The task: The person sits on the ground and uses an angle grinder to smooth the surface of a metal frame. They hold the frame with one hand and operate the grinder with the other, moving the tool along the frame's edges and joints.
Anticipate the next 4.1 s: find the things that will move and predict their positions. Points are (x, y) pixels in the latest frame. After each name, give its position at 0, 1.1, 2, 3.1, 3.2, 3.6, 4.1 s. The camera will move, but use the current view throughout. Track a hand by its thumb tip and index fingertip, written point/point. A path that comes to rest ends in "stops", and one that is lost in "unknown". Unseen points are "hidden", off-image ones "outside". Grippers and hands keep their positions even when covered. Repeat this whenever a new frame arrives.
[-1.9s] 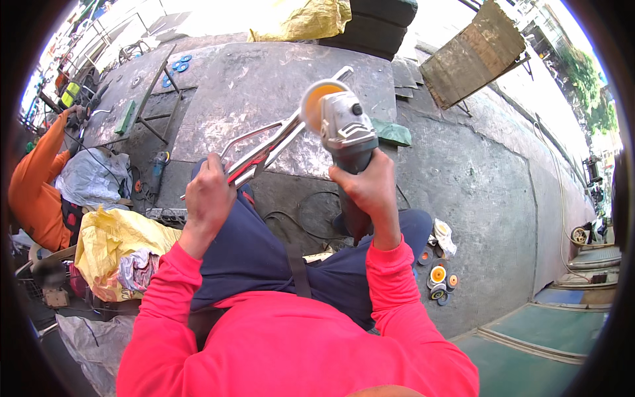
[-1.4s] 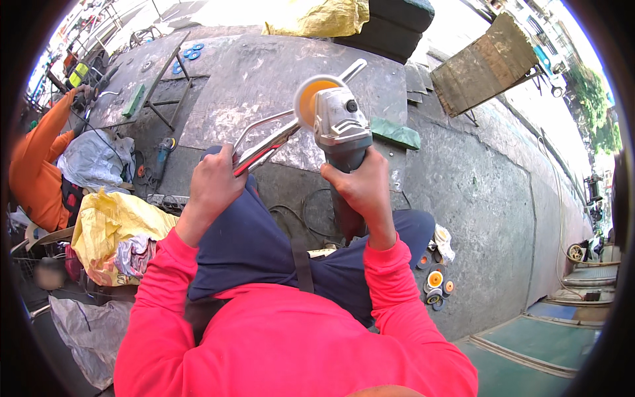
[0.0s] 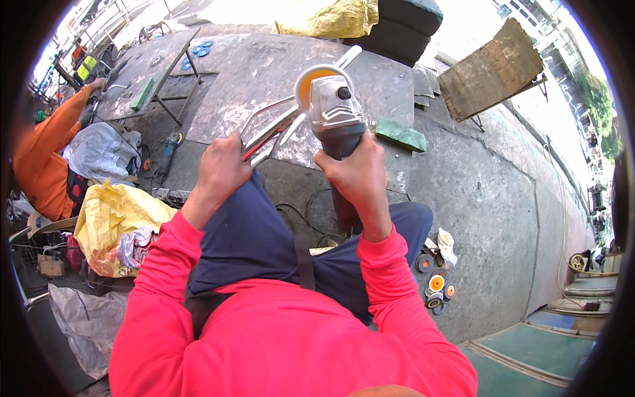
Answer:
teal angle grinder with orange disc: (339, 137) (313, 154) (363, 156) (355, 162) stops
chrome tubular metal frame with red trim: (284, 124) (257, 127) (262, 115) (278, 121) (278, 120) (273, 115) (277, 118)
left hand: (238, 157)/(234, 148) (235, 146)/(228, 141) (248, 125)/(223, 128) (274, 123)/(245, 126) (273, 116)/(245, 126) (257, 96)/(244, 120) (264, 105)/(253, 127)
right hand: (321, 154)/(339, 140) (301, 170)/(320, 150) (350, 165)/(366, 165) (344, 172)/(360, 171) (345, 172)/(361, 173) stops

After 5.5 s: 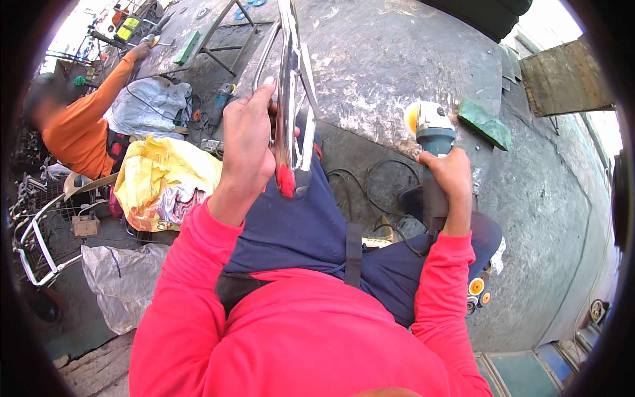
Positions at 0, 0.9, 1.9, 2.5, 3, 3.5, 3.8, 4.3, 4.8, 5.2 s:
teal angle grinder with orange disc: (436, 147) (414, 125) (414, 126) (413, 127) (417, 127) stops
chrome tubular metal frame with red trim: (296, 89) (355, 69) (364, 75) (367, 73) stops
left hand: (272, 80)/(285, 95) (327, 66)/(336, 96) (338, 68)/(347, 100) (341, 68)/(349, 100) (347, 70)/(351, 98) stops
right hand: (422, 156)/(438, 162) (396, 133)/(403, 135) (397, 138)/(406, 143) (397, 140)/(406, 143) (401, 138)/(409, 142) stops

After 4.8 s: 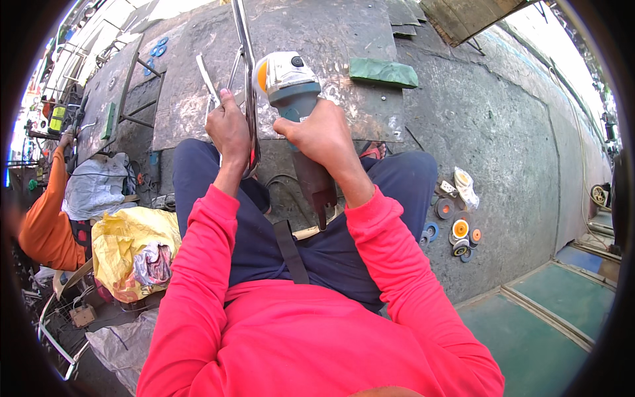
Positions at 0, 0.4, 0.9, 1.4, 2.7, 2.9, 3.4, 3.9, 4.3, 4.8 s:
teal angle grinder with orange disc: (296, 104) (296, 105) (297, 104) (296, 103) (297, 102) (298, 100) (295, 99) (335, 99) (345, 103) (338, 115)
chrome tubular metal frame with red trim: (246, 81) (244, 81) (246, 81) (247, 81) (245, 81) (246, 82) (245, 80) (191, 108) (180, 127) (173, 143)
left hand: (223, 90)/(238, 113) (221, 90)/(236, 113) (222, 90)/(236, 112) (224, 90)/(238, 113) (225, 91)/(236, 117) (227, 91)/(237, 117) (222, 93)/(234, 115) (159, 110)/(173, 123) (146, 134)/(161, 136) (139, 160)/(163, 157)
right hand: (281, 122)/(300, 123) (281, 123)/(300, 125) (283, 122)/(302, 124) (282, 122)/(300, 123) (282, 120)/(302, 124) (283, 119)/(303, 124) (280, 119)/(302, 122) (317, 110)/(339, 110) (329, 110)/(348, 114) (323, 106)/(332, 111)

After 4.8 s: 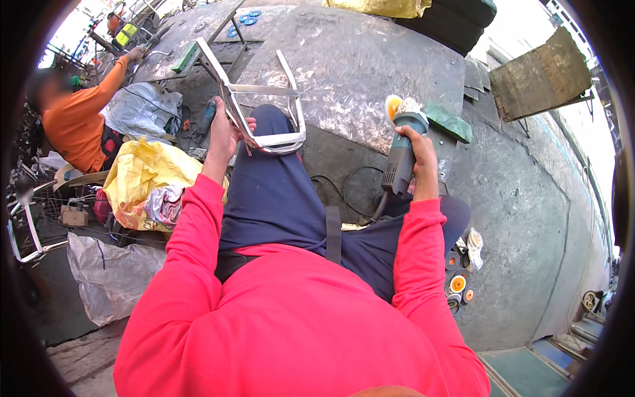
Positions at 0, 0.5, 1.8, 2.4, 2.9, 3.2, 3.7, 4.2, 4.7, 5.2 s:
teal angle grinder with orange disc: (406, 141) (404, 146) (415, 156) (389, 135) (386, 126) (369, 117) (372, 128) (391, 126) (388, 113) (393, 113)
chrome tubular metal frame with red trim: (258, 101) (275, 96) (336, 82) stops
left hand: (220, 99)/(240, 108) (265, 117)/(257, 109) (392, 178)/(386, 185) (387, 184)/(394, 176) (384, 176)/(387, 170) (367, 161)/(373, 149) (367, 169)/(369, 160) (382, 173)/(384, 165) (381, 162)/(381, 154) (386, 165)/(385, 155)
right hand: (398, 128)/(401, 136) (398, 136)/(401, 143) (407, 147)/(411, 156) (381, 125)/(387, 129) (381, 109)/(382, 123) (371, 100)/(372, 117) (376, 106)/(373, 119) (431, 134)/(425, 143) (477, 200)/(491, 208) (468, 192)/(486, 202)

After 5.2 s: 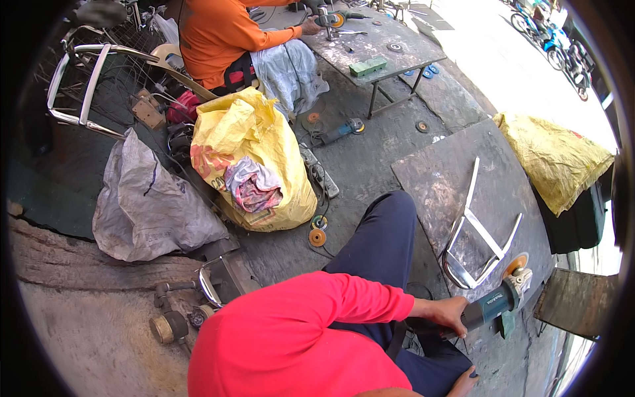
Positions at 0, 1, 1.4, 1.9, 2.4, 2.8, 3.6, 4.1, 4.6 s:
teal angle grinder with orange disc: (492, 304) (490, 311) (490, 290) (482, 296) (473, 296) (475, 289) (486, 274) (494, 271) (492, 294)
left hand: (459, 336)/(461, 322) (454, 341)/(462, 326) (462, 324)/(464, 314) (467, 324)/(464, 315) (473, 311)/(471, 304) (477, 306)/(477, 299) (476, 302)/(471, 296) (472, 307)/(467, 299) (462, 328)/(463, 314)
right hand: (474, 364)/(476, 376) (457, 354)/(464, 359) (418, 363)/(429, 357) (468, 372)/(475, 377) (423, 370)/(413, 372) (416, 350)/(405, 351) (393, 328)/(410, 318) (428, 342)/(435, 341) (505, 312)/(493, 303)

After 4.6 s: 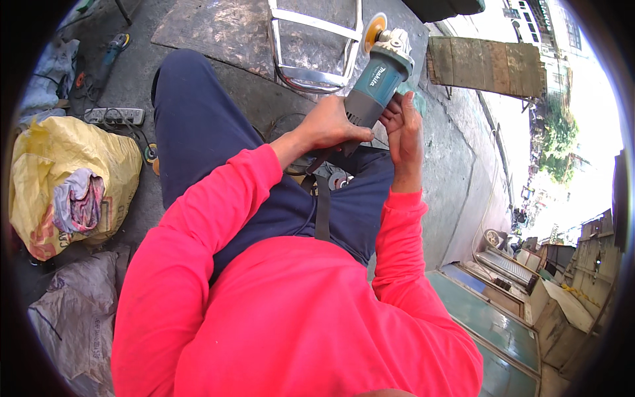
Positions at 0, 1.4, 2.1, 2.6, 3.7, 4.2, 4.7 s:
teal angle grinder with orange disc: (378, 81) (360, 118) (352, 115) (349, 115) (350, 114) (345, 112) (333, 109)
left hand: (368, 138)/(356, 120) (359, 166)/(360, 161) (357, 166)/(359, 162) (354, 168)/(356, 161) (352, 169)/(355, 160) (351, 168)/(353, 159) (343, 166)/(346, 157)
right hand: (411, 95)/(385, 90) (355, 109)/(354, 115) (343, 109)/(350, 115) (338, 111)/(348, 115) (338, 112)/(349, 115) (331, 111)/(344, 112) (320, 110)/(335, 109)

